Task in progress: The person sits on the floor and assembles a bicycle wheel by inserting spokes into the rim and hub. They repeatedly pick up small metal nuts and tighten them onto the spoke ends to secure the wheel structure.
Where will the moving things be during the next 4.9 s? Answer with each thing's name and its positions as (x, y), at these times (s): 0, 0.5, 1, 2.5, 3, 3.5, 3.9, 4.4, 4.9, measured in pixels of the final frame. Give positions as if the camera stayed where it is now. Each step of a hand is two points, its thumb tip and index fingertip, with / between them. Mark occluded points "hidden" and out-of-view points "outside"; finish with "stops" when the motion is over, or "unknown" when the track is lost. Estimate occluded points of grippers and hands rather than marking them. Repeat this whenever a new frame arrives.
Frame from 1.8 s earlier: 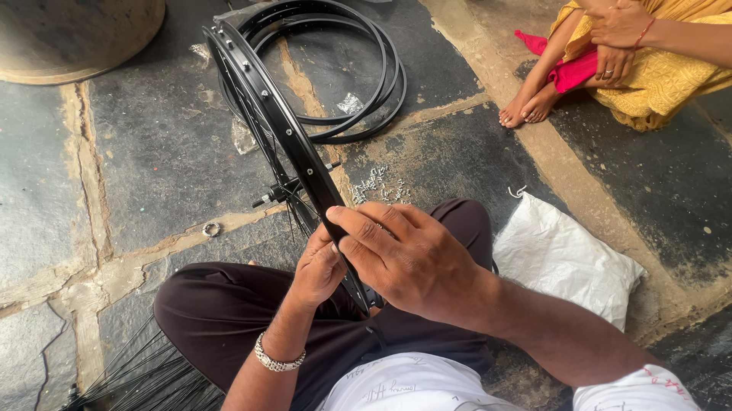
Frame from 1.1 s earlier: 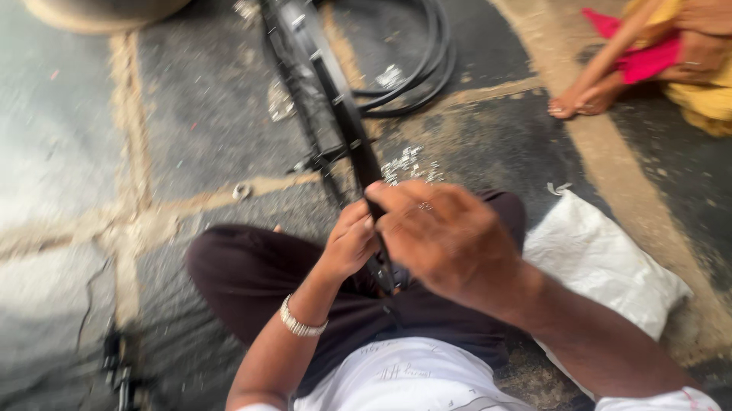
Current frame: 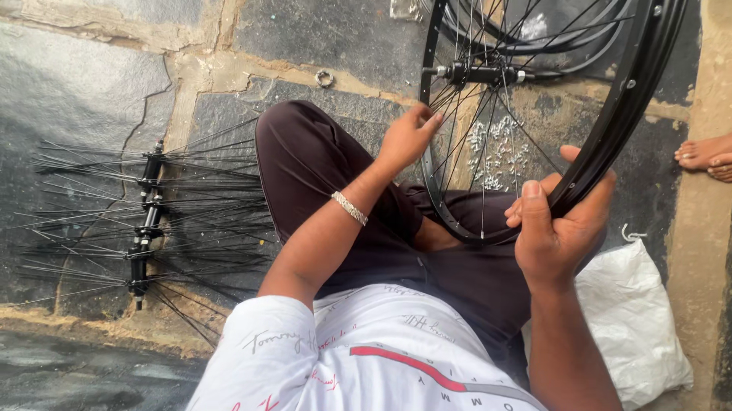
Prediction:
black spoked bicycle wheel: (486, 75) (489, 79) (490, 83) (478, 83) (480, 74) (530, 78) (571, 59) (561, 68) (547, 69)
left hand: (444, 118)/(433, 112) (458, 125)/(450, 134) (493, 163)/(491, 177) (441, 104)/(445, 96) (439, 103)/(436, 104) (504, 139)/(516, 127) (482, 176)/(483, 179) (507, 179)/(529, 151) (516, 166)/(523, 177)
right hand: (534, 184)/(561, 161) (529, 190)/(557, 169) (505, 210)/(525, 161) (491, 203)/(505, 168) (501, 187)/(516, 149) (508, 179)/(527, 145) (522, 228)/(565, 174) (485, 192)/(494, 175) (499, 178)/(496, 175)

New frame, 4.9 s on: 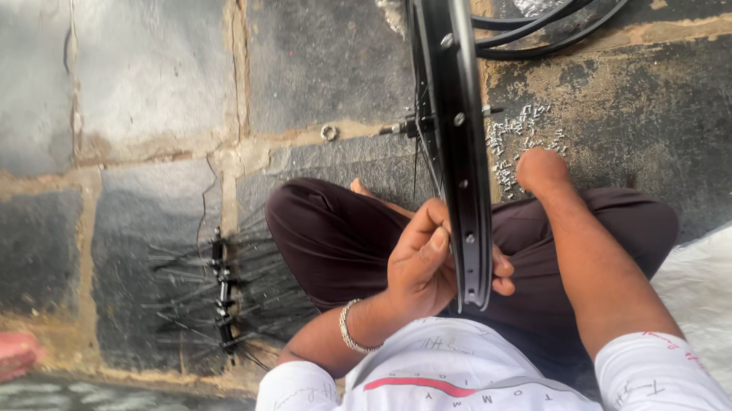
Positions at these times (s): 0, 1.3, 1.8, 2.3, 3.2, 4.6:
black spoked bicycle wheel: (440, 122) (427, 120) (411, 138) (405, 132) (401, 137) (401, 144)
left hand: (434, 232)/(451, 237) (455, 238)/(471, 229) (453, 222)/(464, 213) (458, 207)/(481, 208) (447, 208)/(471, 213) (471, 221)/(496, 204)
right hand: (526, 173)/(525, 169) (563, 170)/(549, 161) (523, 217)/(492, 197) (551, 233)/(531, 220) (539, 284)/(538, 272) (494, 248)/(497, 248)

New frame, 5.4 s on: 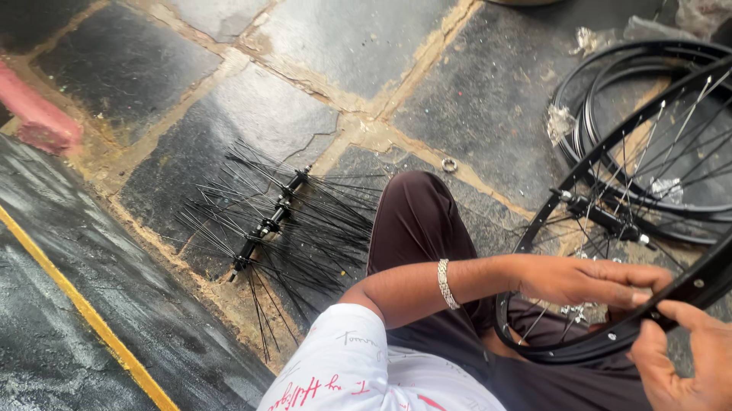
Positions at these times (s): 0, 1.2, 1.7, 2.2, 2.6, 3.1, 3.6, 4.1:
black spoked bicycle wheel: (609, 221) (634, 226) (641, 232) (620, 224) (628, 226) (621, 222) (606, 233) (610, 228)
small silver spoke nut: hidden hidden hidden (588, 305) (588, 302) (607, 310) hidden hidden
left hand: (636, 296)/(661, 298) (606, 296)/(629, 311) (593, 292)/(607, 308) (596, 279)/(594, 311) (589, 281)/(599, 310) (586, 313)/(593, 279) (573, 336)/(584, 323) (558, 328)/(551, 312)
right hand: (644, 320)/(657, 303) (643, 321)/(662, 332) (631, 315)/(651, 318) (559, 370)/(567, 378) outside/(481, 406) (585, 375)/(596, 341) (632, 349)/(625, 329) (657, 347)/(649, 328)

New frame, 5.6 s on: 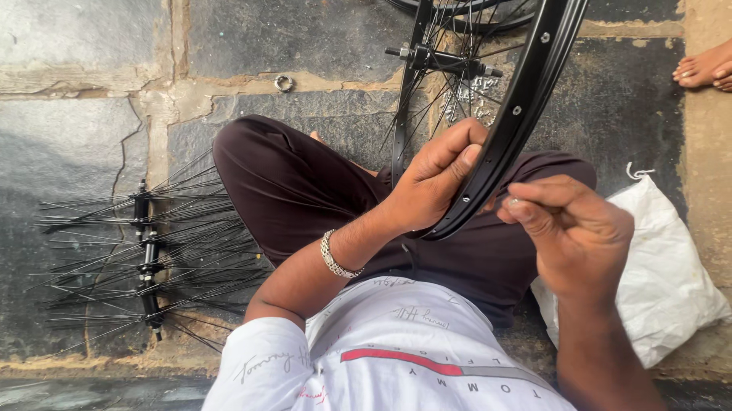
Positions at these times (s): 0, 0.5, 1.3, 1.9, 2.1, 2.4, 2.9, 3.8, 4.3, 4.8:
black spoked bicycle wheel: (448, 63) (448, 67) (436, 68) (443, 70) (444, 69) (443, 69) (441, 74) (441, 68) (437, 66) (427, 65)
small silver spoke nut: (514, 201) (500, 170) (496, 169) (494, 169) (493, 170) (493, 171) (490, 173) (488, 168) (487, 165) (494, 160)
left hand: (474, 148)/(481, 168) (471, 150)/(489, 164) (478, 153)/(504, 147) (492, 150)/(533, 142) (488, 151)/(520, 148) (487, 157)/(523, 151) (488, 160)/(507, 163) (494, 147)/(521, 149) (488, 143)/(524, 138) (495, 141)/(524, 130)
right hand: (520, 203)/(524, 194) (500, 183)/(516, 175) (485, 168)/(504, 172) (492, 168)/(517, 164) (495, 161)/(513, 166) (497, 171)/(511, 158) (493, 171)/(511, 163) (498, 154)/(512, 160) (490, 158)/(509, 157) (510, 168)/(520, 164)

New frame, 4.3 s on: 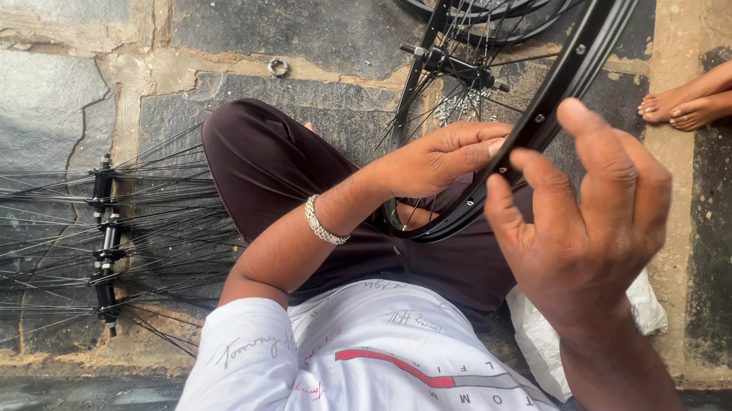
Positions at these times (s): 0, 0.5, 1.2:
black spoked bicycle wheel: (460, 69) (449, 67) (436, 68)
left hand: (502, 149)/(532, 148) (508, 148)/(532, 141) (517, 136)/(546, 144)
right hand: (506, 164)/(526, 164) (524, 175)/(533, 172) (400, 244)/(466, 195)

